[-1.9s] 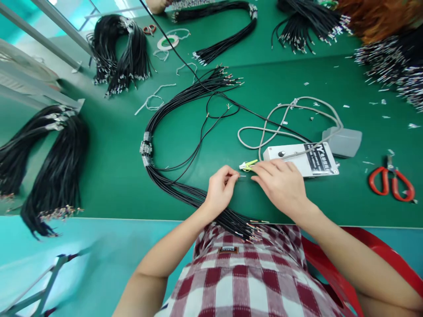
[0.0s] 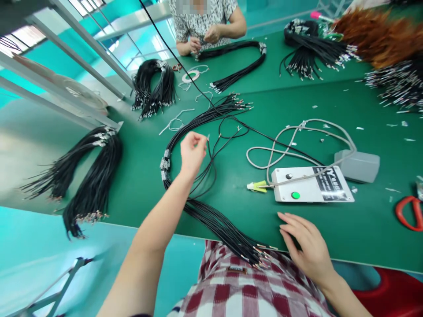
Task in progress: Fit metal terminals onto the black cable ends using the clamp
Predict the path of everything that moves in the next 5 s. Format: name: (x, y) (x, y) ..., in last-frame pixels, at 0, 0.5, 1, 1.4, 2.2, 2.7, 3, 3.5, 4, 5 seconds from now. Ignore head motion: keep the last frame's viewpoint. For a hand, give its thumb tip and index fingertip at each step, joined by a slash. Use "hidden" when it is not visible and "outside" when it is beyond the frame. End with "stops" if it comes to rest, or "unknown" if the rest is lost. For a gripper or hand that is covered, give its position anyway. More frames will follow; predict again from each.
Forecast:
thin black cable: hidden hidden (245, 226) (262, 224) (258, 216) (256, 215) (256, 216) (258, 216) (259, 216) (253, 212)
left hand: (205, 138)/(204, 141) (208, 138)/(209, 138) (239, 225)/(235, 226) (260, 227)/(262, 229) (256, 218)/(256, 222) (256, 217)/(255, 220) (256, 218)/(256, 221) (255, 218)/(254, 222) (255, 219)/(257, 222) (259, 217)/(259, 210)
right hand: (284, 230)/(280, 228) (284, 230)/(278, 226) (283, 230)/(279, 226) (272, 224)/(266, 222) (267, 211)/(263, 214) (263, 215)/(260, 216) (263, 213)/(260, 215) (261, 223)/(264, 219) (262, 219)/(264, 226) (253, 216)/(255, 222)

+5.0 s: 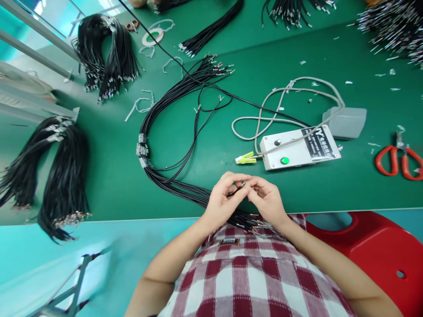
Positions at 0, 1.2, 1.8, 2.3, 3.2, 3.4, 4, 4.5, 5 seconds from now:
thin black cable: (243, 184) (244, 177) (243, 176) (232, 169) (232, 159) (233, 160) (231, 162) (175, 115) hidden
left hand: (249, 188)/(249, 181) (240, 176)/(240, 180) (238, 174)/(239, 178) (233, 166)/(231, 171) (231, 159)/(231, 163) (232, 159)/(231, 163) (229, 160)/(227, 163) (155, 98)/(159, 100) (229, 213)/(233, 212)
right hand: (243, 188)/(246, 193) (249, 178)/(252, 176) (247, 175)/(249, 177) (248, 167)/(250, 165) (251, 154)/(250, 161) (254, 158)/(250, 156) (293, 173)/(289, 172) (277, 193)/(271, 190) (275, 194)/(270, 192)

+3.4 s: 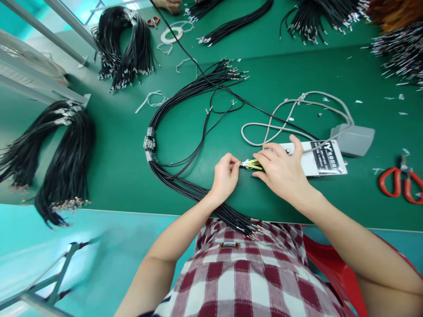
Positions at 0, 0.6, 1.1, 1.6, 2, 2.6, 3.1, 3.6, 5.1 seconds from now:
thin black cable: (241, 164) (238, 165) (188, 113) hidden hidden hidden hidden hidden hidden
thin black cable: hidden hidden hidden hidden (235, 213) (265, 210) (264, 198) (259, 187) (257, 187)
left hand: (239, 163)/(238, 166) (236, 163)/(234, 167) (171, 95)/(175, 97) (232, 216)/(235, 216) (236, 210)/(233, 213) (262, 213)/(266, 214) (263, 200)/(266, 200) (255, 189)/(259, 192) (257, 191)/(260, 186)
right hand: (262, 165)/(257, 162) (298, 183)/(295, 182) (280, 202)/(275, 198) (279, 203)/(274, 200) (279, 202)/(274, 200) (273, 197)/(270, 195) (270, 197)/(270, 200) (274, 188)/(271, 191) (260, 188)/(259, 190)

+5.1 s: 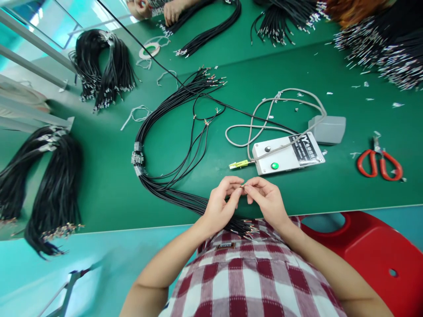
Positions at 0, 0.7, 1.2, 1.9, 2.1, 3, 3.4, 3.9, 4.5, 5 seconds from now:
thin black cable: (243, 186) (239, 183) (233, 180) (227, 167) (228, 165) (217, 166) (154, 117) hidden hidden hidden
left hand: (243, 190)/(246, 185) (237, 183)/(239, 186) (229, 179)/(231, 182) (228, 165)/(226, 170) (228, 164)/(227, 169) (220, 163)/(217, 168) (153, 113)/(154, 121) (201, 163)/(201, 160) (209, 216)/(216, 218) (215, 214)/(220, 212)
right hand: (245, 186)/(245, 188) (251, 186)/(249, 184) (244, 176)/(244, 175) (246, 159)/(245, 167) (247, 160)/(245, 167) (278, 178)/(277, 179) (267, 201)/(262, 199) stops

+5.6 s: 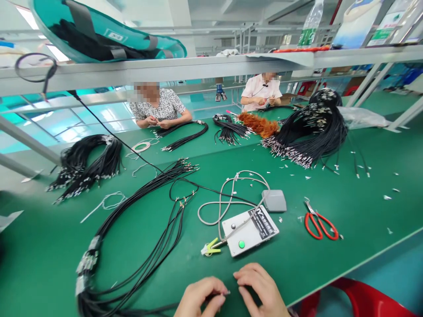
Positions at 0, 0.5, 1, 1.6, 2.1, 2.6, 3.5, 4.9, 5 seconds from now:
thin black cable: (227, 293) (229, 284) (225, 280) (221, 271) (217, 272) (211, 273) (214, 278) (199, 249) (199, 250)
left hand: (225, 291)/(226, 297) (229, 283)/(230, 287) (225, 276)/(230, 274) (222, 275)/(221, 279) (214, 275)/(217, 282) (212, 275)/(210, 278) (209, 283)/(214, 283) (198, 249)/(198, 253) (199, 249)/(198, 253)
right hand: (245, 283)/(239, 284) (245, 280)/(240, 281) (244, 279)/(238, 280) (233, 279)/(228, 268) (225, 276)/(223, 269) (211, 272)/(213, 275) (216, 276)/(217, 284) (214, 238)/(213, 250) (215, 241)/(212, 248)

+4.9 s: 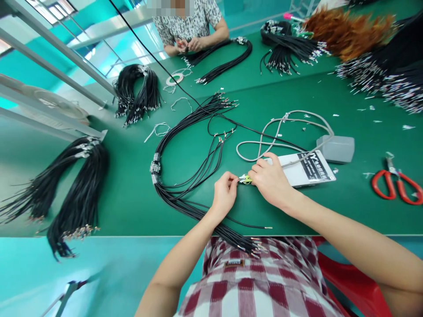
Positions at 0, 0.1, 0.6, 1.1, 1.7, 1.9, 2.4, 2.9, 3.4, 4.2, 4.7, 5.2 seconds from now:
thin black cable: (238, 180) (237, 180) (238, 181) (193, 148) hidden hidden hidden hidden hidden hidden hidden hidden
thin black cable: (251, 226) (251, 226) (251, 226) (251, 226) (253, 211) (264, 217) (263, 211) (258, 206) (258, 206) (251, 196) (247, 197) (237, 190)
left hand: (237, 179)/(237, 182) (237, 179)/(237, 182) (237, 180)/(236, 183) (189, 144)/(189, 148) (246, 209)/(249, 205) (262, 218)/(263, 217) (262, 212)/(262, 217) (260, 210)/(255, 212) (260, 208)/(256, 208) (252, 193)/(252, 198) (247, 196)/(246, 204) (239, 188)/(237, 196)
right hand: (254, 174)/(252, 183) (254, 176)/(251, 181) (289, 194)/(285, 193) (284, 208)/(282, 205) (283, 208)/(280, 204) (285, 207)/(281, 203) (272, 204)/(270, 208) (267, 204)/(265, 207) (260, 204)/(260, 205) (257, 199)/(256, 205) (259, 200)/(257, 201) (253, 184)/(251, 182)

